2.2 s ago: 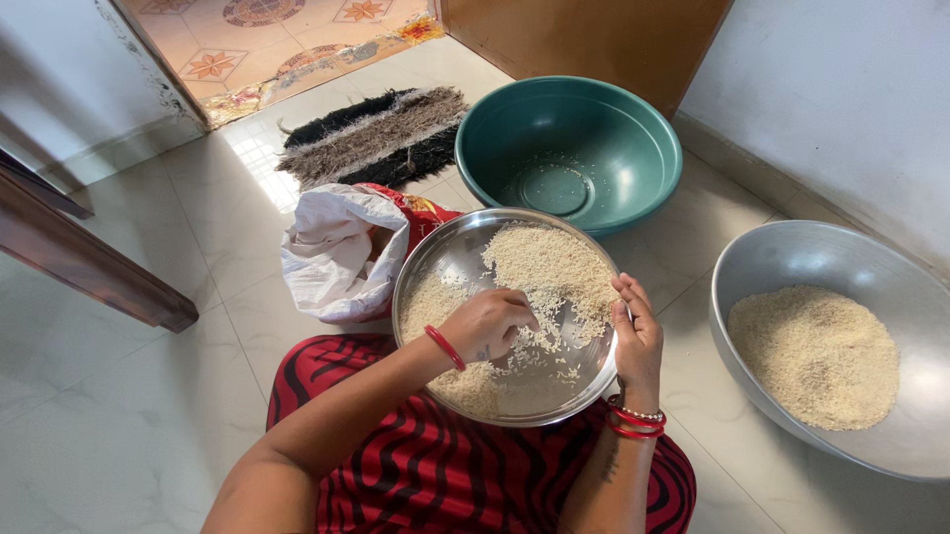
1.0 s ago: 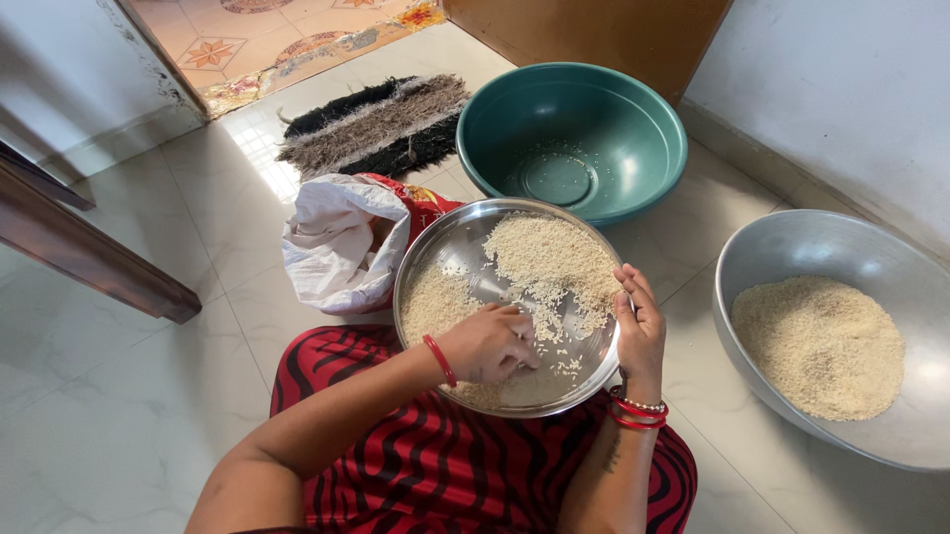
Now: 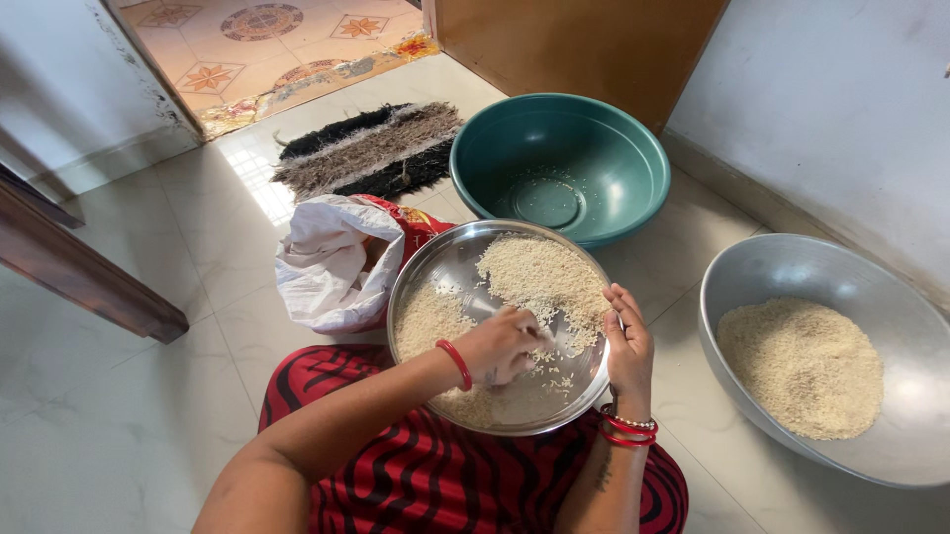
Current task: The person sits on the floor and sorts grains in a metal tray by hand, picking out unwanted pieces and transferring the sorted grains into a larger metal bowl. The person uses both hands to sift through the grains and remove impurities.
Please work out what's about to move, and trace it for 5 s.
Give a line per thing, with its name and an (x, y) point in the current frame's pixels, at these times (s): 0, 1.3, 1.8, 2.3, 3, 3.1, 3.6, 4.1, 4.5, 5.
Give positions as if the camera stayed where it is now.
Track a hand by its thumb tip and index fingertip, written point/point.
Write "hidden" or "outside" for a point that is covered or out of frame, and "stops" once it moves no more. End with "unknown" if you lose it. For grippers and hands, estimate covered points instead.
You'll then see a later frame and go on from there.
left hand: (529, 366)/(548, 352) (560, 338)/(568, 341) (569, 347)/(561, 348) (567, 346)/(587, 345) (565, 347)/(569, 348) (564, 350)/(568, 348) (546, 207)/(552, 199) (527, 350)/(523, 354) (524, 352)/(526, 354) (508, 333)/(513, 335)

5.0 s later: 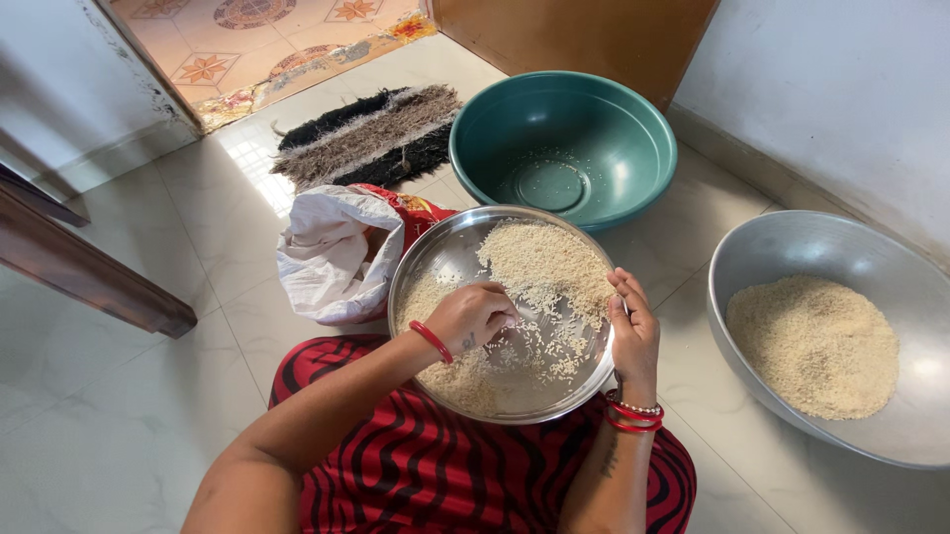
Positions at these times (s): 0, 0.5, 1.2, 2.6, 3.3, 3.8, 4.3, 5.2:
left hand: (509, 319)/(514, 320) (509, 338)/(507, 341) (533, 246)/(536, 249) (542, 215)/(536, 186) (545, 367)/(546, 370) (552, 383)/(554, 374) (550, 262)/(557, 247) (531, 371)/(527, 370)

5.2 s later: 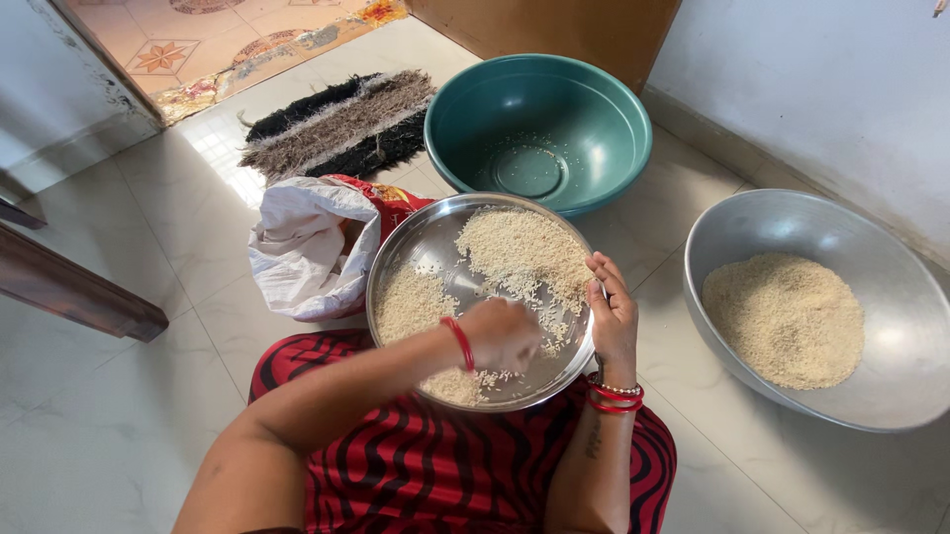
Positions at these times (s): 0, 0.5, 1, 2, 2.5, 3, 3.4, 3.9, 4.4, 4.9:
left hand: (515, 356)/(511, 355) (488, 289)/(491, 287) (517, 334)/(522, 295) (539, 386)/(562, 369) (502, 288)/(508, 287) (521, 289)/(526, 293) (508, 281)/(536, 273) (519, 285)/(529, 279) (518, 313)/(528, 306) (503, 290)/(514, 290)

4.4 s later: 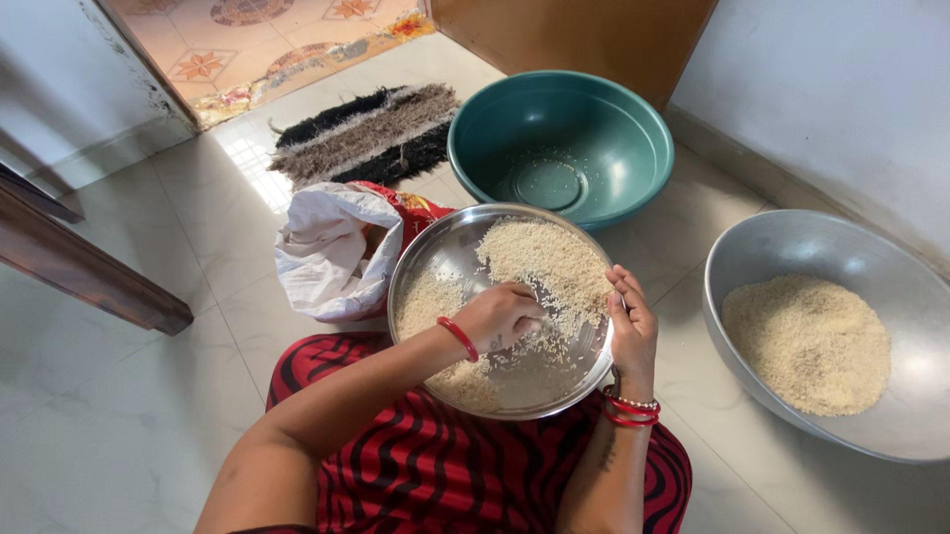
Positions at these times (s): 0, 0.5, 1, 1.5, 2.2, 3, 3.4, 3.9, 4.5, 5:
left hand: (534, 325)/(544, 318) (520, 301)/(531, 302) (529, 293)/(540, 293) (539, 328)/(536, 337) (546, 336)/(535, 334) (522, 328)/(524, 335) (526, 324)/(522, 332) (521, 337)/(523, 335) (548, 247)/(555, 240) (551, 378)/(550, 377)

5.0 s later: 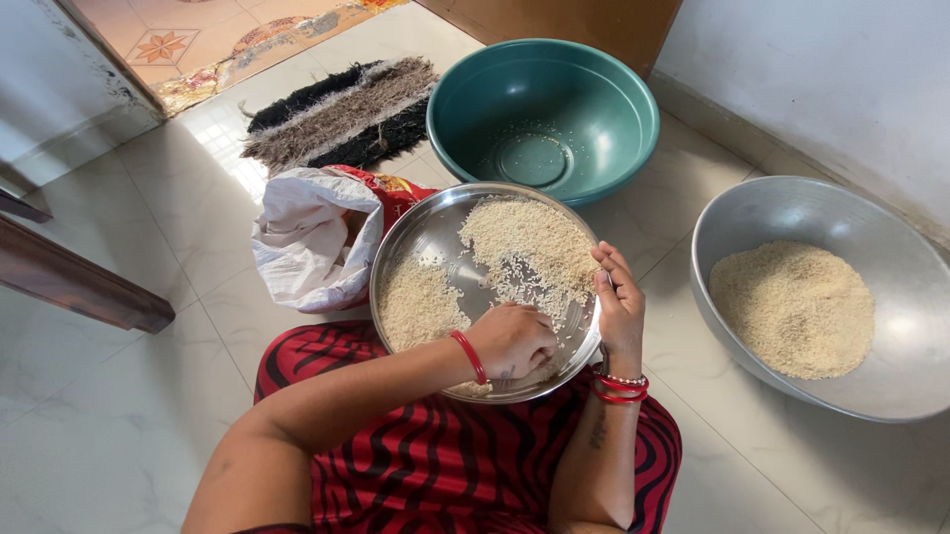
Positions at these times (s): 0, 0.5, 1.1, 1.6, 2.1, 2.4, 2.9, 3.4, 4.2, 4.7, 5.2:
left hand: (543, 357)/(541, 356) (533, 343)/(534, 345) (539, 363)/(542, 352) (514, 198)/(517, 172) (522, 341)/(524, 333) (505, 300)/(509, 306) (512, 273)/(517, 270) (545, 359)/(551, 338) (544, 331)/(554, 322) (520, 303)/(526, 308) (539, 321)/(539, 325)

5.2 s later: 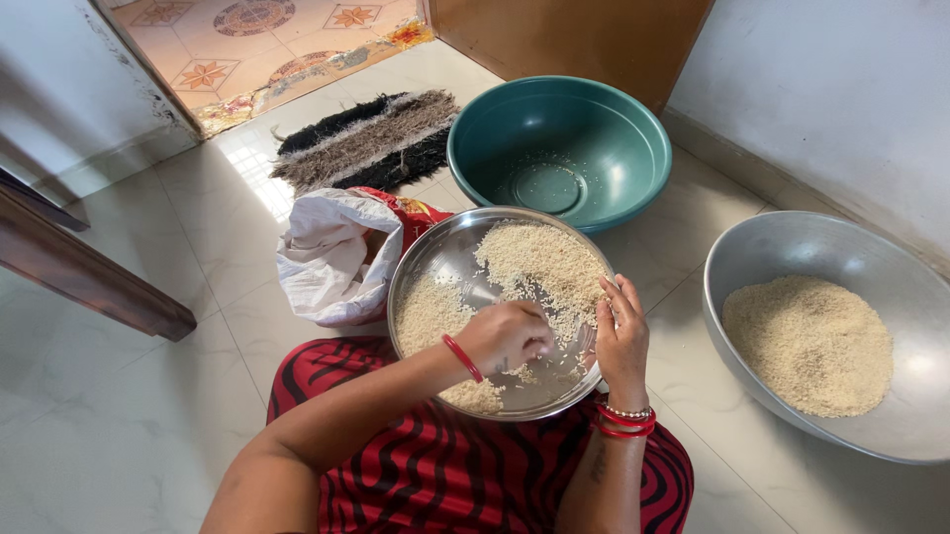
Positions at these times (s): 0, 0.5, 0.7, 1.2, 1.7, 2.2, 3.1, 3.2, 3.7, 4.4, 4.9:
left hand: (548, 343)/(549, 347) (545, 371)/(547, 358) (549, 258)/(552, 266) (511, 298)/(517, 304) (498, 342)/(500, 346) (506, 354)/(502, 350) (488, 196)/(503, 191) (503, 233)/(516, 238) (549, 328)/(556, 325) (532, 298)/(538, 308) (557, 335)/(555, 343)

